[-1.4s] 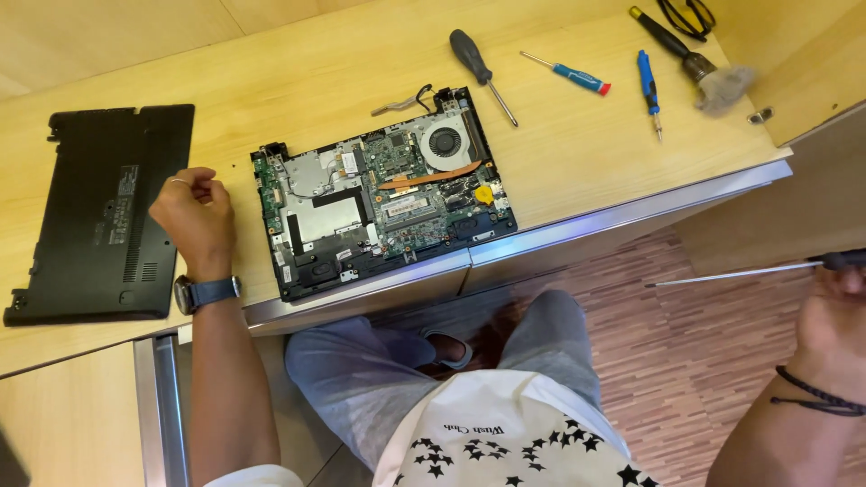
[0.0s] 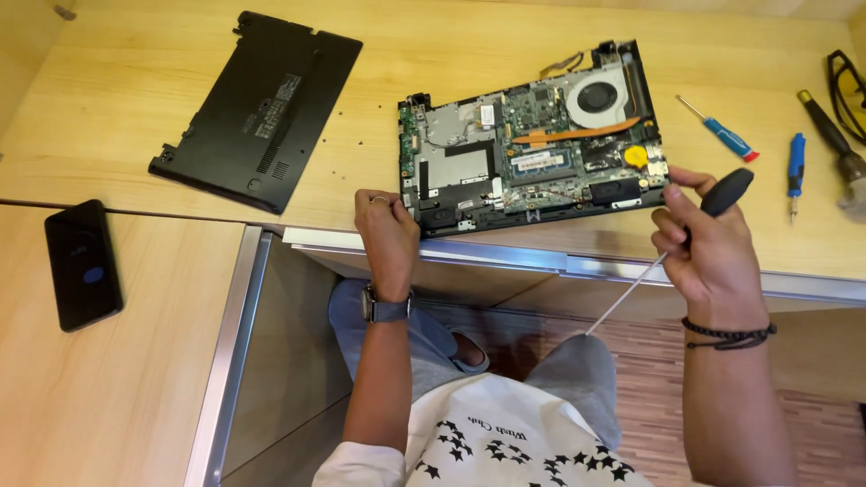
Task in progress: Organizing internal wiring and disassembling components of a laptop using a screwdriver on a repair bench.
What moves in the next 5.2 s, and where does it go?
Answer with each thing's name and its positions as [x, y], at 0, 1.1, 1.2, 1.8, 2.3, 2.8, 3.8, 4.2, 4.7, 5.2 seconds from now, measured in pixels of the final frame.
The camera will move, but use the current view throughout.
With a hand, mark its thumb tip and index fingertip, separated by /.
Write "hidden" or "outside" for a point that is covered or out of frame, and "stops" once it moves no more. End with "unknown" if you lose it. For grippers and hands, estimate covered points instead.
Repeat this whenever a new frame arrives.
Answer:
open laptop with exposed motherboard: [532, 146] [513, 174] stops
long black-handled screwdriver: [673, 249] [643, 225] [655, 220] [746, 174] [736, 142] [603, 112] [620, 99] [609, 99] [606, 92] [613, 95]
left hand: [392, 207]/[401, 201] [391, 195]/[395, 188] [403, 190]/[407, 182] [542, 139]/[543, 147] [528, 151]/[531, 155] [518, 168]/[526, 171] [510, 173]/[514, 174] stops
right hand: [668, 190]/[675, 177] [624, 235]/[640, 244] [625, 231]/[649, 196] [758, 111]/[773, 70] [739, 98]/[763, 72] [599, 91]/[577, 77] [681, 49]/[682, 24] [662, 47]/[667, 20] [651, 46]/[650, 27] [663, 48]/[667, 23]

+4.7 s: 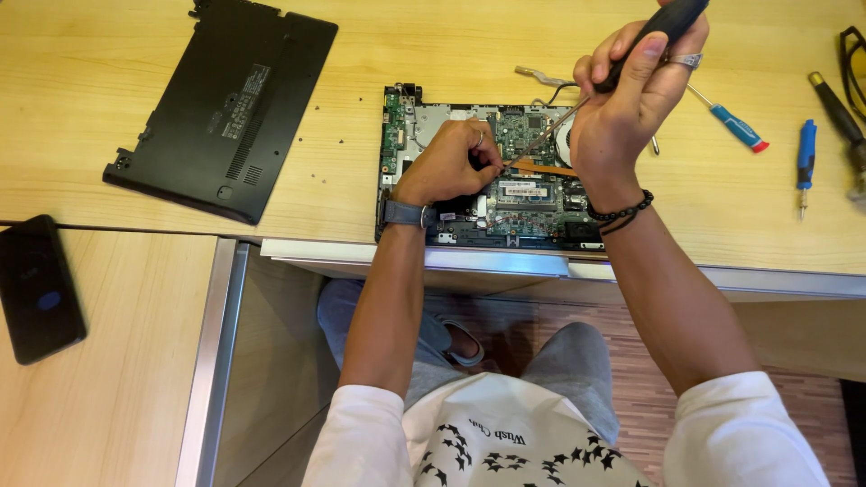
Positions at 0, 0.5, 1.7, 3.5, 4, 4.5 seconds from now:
long black-handled screwdriver: [604, 85] [611, 88] [594, 87] hidden [520, 80] [522, 78]
left hand: [495, 170]/[499, 176] [499, 168]/[500, 175] [501, 171]/[499, 172] [533, 130]/[524, 139] [524, 118]/[522, 144] [511, 124]/[519, 148]
right hand: [654, 33]/[653, 10] [668, 35]/[672, 6] [644, 36]/[646, 2] unknown

